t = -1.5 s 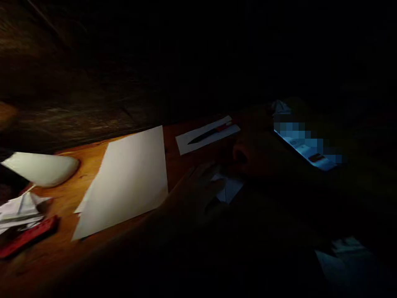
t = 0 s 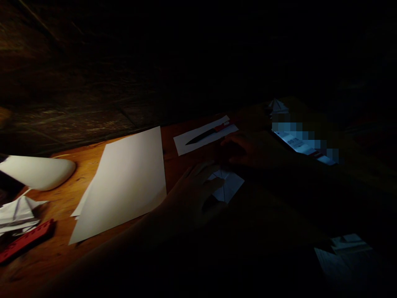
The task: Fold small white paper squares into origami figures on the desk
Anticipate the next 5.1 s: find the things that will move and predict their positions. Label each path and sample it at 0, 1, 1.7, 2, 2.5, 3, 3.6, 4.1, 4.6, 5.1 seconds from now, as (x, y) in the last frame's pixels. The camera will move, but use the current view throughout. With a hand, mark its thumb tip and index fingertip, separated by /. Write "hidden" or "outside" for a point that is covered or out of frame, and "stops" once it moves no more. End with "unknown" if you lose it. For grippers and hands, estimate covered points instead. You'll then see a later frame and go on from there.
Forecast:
left hand: (222, 203)/(225, 184) (219, 195)/(224, 185) (214, 201)/(227, 183) (214, 207)/(227, 191) (212, 212)/(227, 192) (212, 211)/(225, 192) (215, 214)/(227, 190) stops
right hand: (230, 161)/(221, 147) (221, 171)/(221, 148) (220, 169)/(220, 148) (220, 170)/(220, 148) (222, 173)/(221, 147) (221, 176)/(219, 148) (222, 179)/(220, 148) (224, 172)/(219, 146) (230, 168)/(218, 145) (219, 176)/(219, 145)

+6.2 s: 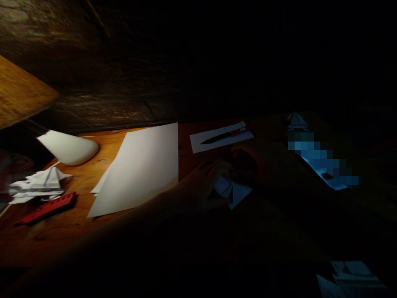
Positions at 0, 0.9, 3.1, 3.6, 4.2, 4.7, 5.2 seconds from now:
small folded white paper: (232, 190) (222, 168) (227, 174) (227, 182) (232, 180) (236, 183) (236, 188)
left hand: (229, 202)/(234, 177) (224, 177)/(218, 155) (209, 185)/(226, 167) (219, 181)/(226, 176) (221, 181)/(226, 179) (223, 184)/(229, 184) (219, 178)/(224, 172)
right hand: (231, 175)/(230, 152) (236, 160)/(239, 152) unknown

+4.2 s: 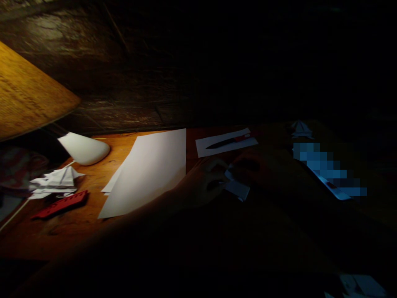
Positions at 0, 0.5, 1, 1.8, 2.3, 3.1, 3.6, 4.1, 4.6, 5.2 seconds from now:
small folded white paper: (236, 185) (240, 188) (240, 193) (243, 192) (246, 196) (237, 187) stops
left hand: (225, 185)/(230, 184) (227, 188)/(233, 188) (223, 182)/(228, 177) (223, 179)/(225, 178) (232, 202)/(242, 191) (228, 192)/(235, 189) (230, 195)/(233, 191) (231, 193)/(229, 194) (234, 195)/(236, 193) (233, 193)/(232, 194)
right hand: (235, 171)/(232, 165) (237, 172)/(234, 167) (243, 181)/(244, 182) (239, 179)/(234, 172) (240, 175)/(240, 174) (247, 192)/(238, 184) (243, 192)/(239, 186) (245, 190)/(245, 189) (244, 194)/(241, 192) (241, 197)/(238, 195)

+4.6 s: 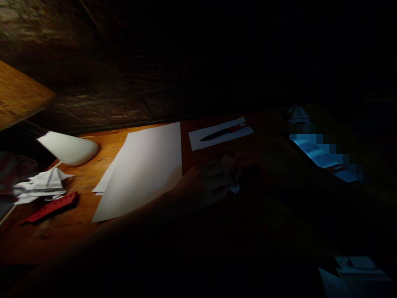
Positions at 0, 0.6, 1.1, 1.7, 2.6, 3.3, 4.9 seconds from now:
small folded white paper: (232, 176) (231, 177) (232, 177) (232, 178) (233, 179) (237, 172) (231, 191)
left hand: (230, 187)/(232, 185) (229, 185)/(229, 187) (225, 185)/(227, 186) (224, 185)/(227, 187) (230, 184)/(227, 185) (225, 175)/(223, 176) (231, 183)/(234, 176)
right hand: (240, 185)/(237, 184) (237, 188)/(234, 186) (237, 186)/(236, 182) (235, 181)/(235, 180) (236, 179)/(237, 178) (241, 187)/(232, 170) unknown

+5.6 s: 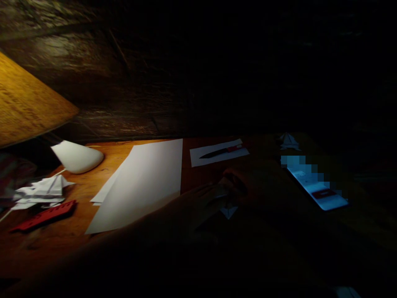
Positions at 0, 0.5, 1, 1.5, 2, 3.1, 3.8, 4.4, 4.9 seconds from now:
left hand: (221, 241)/(234, 201) (217, 236)/(231, 207) (216, 234)/(228, 213) (216, 229)/(226, 212) (216, 233)/(226, 213) (216, 232)/(225, 212) (218, 232)/(225, 211) (222, 225)/(228, 210) unknown
right hand: (228, 205)/(224, 179) (228, 186)/(227, 180) (230, 183)/(228, 180) (230, 184)/(229, 180) (229, 185)/(229, 180) (231, 182)/(230, 181) (229, 182)/(228, 181) (231, 184)/(227, 181) (233, 185)/(230, 186)

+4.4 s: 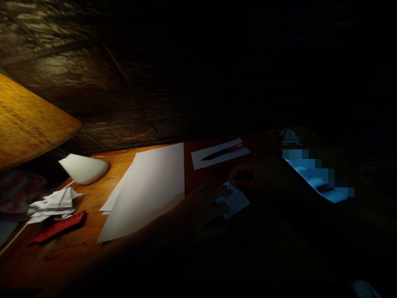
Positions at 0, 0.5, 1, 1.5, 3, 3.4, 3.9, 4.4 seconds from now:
small folded white paper: (233, 199) (232, 199) (232, 199) (232, 201) (232, 200) (232, 200) (234, 201) (238, 206)
right hand: (234, 184)/(229, 181) (236, 184)/(232, 186) (235, 191)/(236, 188) (233, 189)/(231, 189) (237, 190)/(235, 191) (236, 190)/(234, 190) (240, 188)/(239, 190) (240, 188)/(238, 192)

